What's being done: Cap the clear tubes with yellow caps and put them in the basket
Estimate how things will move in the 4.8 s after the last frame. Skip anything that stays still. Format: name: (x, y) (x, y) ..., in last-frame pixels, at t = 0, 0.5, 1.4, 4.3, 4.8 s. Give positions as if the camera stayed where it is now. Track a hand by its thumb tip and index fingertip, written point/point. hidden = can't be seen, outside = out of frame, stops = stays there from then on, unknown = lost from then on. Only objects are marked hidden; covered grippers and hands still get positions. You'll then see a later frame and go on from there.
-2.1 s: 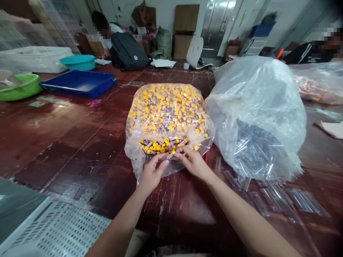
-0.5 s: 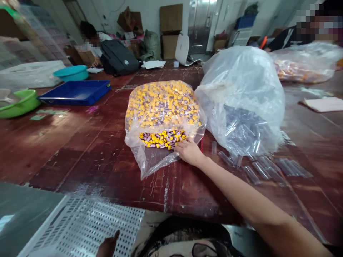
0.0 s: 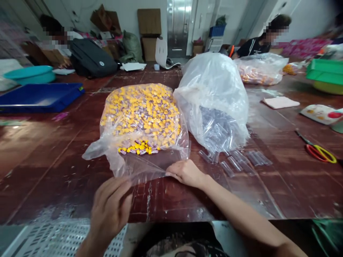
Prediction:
left hand: (126, 194)/(129, 183) (120, 110)/(120, 106) (162, 157)/(163, 156) (167, 134)/(168, 123) (199, 122)/(197, 123)
right hand: (167, 174)/(168, 176) (156, 114)/(155, 113) (196, 148)/(190, 148) (237, 144)/(269, 134) (240, 137)/(257, 130)

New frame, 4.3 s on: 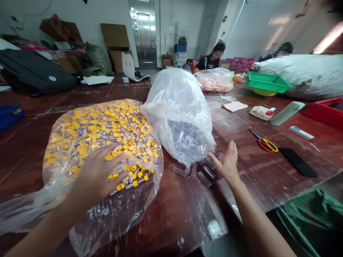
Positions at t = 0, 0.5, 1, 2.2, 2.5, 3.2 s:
large translucent bag of clear tubes: (180, 114) (185, 117) (184, 114) (179, 103) (178, 87) (174, 63)
left hand: (131, 166)/(130, 153) (169, 141)/(169, 141) (166, 131)/(162, 132) (175, 132)/(175, 134) (174, 113)/(174, 115) (186, 73)/(187, 75)
right hand: (208, 156)/(232, 142) (210, 149)/(223, 138) (224, 145)/(231, 137) (212, 130)/(209, 131) (217, 104)/(219, 104) (184, 86)/(184, 90)

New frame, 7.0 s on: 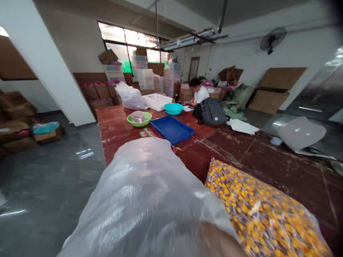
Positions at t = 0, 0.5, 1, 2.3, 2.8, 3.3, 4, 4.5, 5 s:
large translucent bag of clear tubes: (150, 203) (161, 175) (162, 210) outside stops
right hand: (185, 243)/(183, 240) (188, 188)/(194, 194) (198, 255)/outside unknown

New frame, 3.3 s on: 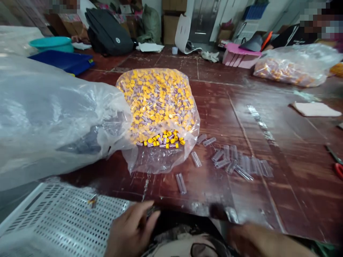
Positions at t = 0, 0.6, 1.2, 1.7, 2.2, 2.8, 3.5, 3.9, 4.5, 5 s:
clear tube: (181, 183) (172, 164) (165, 148) hidden hidden hidden hidden hidden hidden hidden
yellow cap with purple stem: hidden (187, 146) (171, 135) hidden hidden (129, 169) (129, 169) hidden hidden hidden
clear tube: (196, 159) (196, 159) (197, 159) (197, 159) (198, 159) (182, 150) hidden hidden hidden hidden
clear tube: (209, 141) (209, 141) (209, 141) (209, 141) (209, 141) (209, 141) (209, 141) (213, 132) (167, 154) (166, 155)
yellow cap with purple stem: hidden hidden hidden hidden hidden hidden hidden hidden (178, 145) (171, 149)
left hand: (157, 215)/(155, 204) (154, 156)/(156, 149) (165, 149)/(167, 143) unknown
right hand: (220, 215)/(223, 225) (187, 145)/(185, 141) (174, 146)/(169, 138) (179, 154)/(170, 146) (191, 144)/(187, 143) (206, 144)/(201, 138) (208, 134)/(202, 126) (206, 137)/(205, 129) (180, 144)/(181, 145) (175, 153)/(170, 147)

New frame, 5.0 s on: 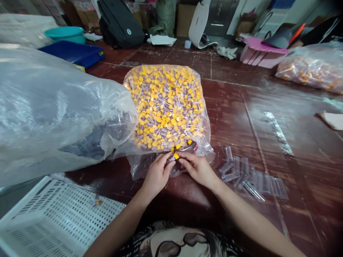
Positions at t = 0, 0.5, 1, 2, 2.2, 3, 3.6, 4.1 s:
clear tube: hidden hidden (198, 154) (159, 163) (146, 176) hidden hidden hidden
yellow cap with purple stem: hidden hidden hidden (164, 158) (152, 172) hidden hidden hidden
clear tube: hidden hidden hidden (224, 168) (224, 168) (225, 164) (163, 159) (159, 160)
right hand: (180, 162)/(175, 153) (205, 154)/(197, 146) (200, 159)/(196, 153) (170, 164)/(163, 154) (165, 171)/(155, 159) (223, 167)/(217, 163) (179, 144)/(183, 145) (182, 150)/(184, 146)

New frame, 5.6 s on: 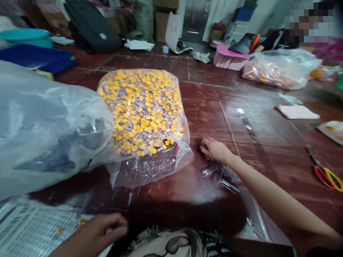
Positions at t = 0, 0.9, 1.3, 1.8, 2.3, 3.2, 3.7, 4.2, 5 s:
clear bag of yellow caps: (145, 119) (145, 119) (145, 119) (145, 119) (145, 119) (148, 119) (145, 121) (142, 118) (135, 122)
bunch of clear tubes: (217, 175) (217, 178) (213, 166) (163, 170) (135, 166) (122, 172) (113, 176) stops
bunch of clear tubes: hidden (241, 169) (226, 162) (213, 157) (149, 168) stops
left hand: (127, 230)/(124, 238) (218, 202)/(229, 170) (219, 182)/(222, 172) (169, 178)/(172, 169) (139, 178)/(137, 163) (148, 153)/(144, 147) (127, 121)/(120, 113) (123, 135)/(121, 130) (128, 169)/(128, 158)
right hand: (202, 147)/(204, 146) (262, 174)/(264, 167) (221, 167)/(227, 157) (210, 158)/(215, 148) (154, 166)/(141, 160) (187, 164)/(181, 159) (155, 170)/(152, 163) (155, 128)/(146, 120) (141, 153)/(140, 153)

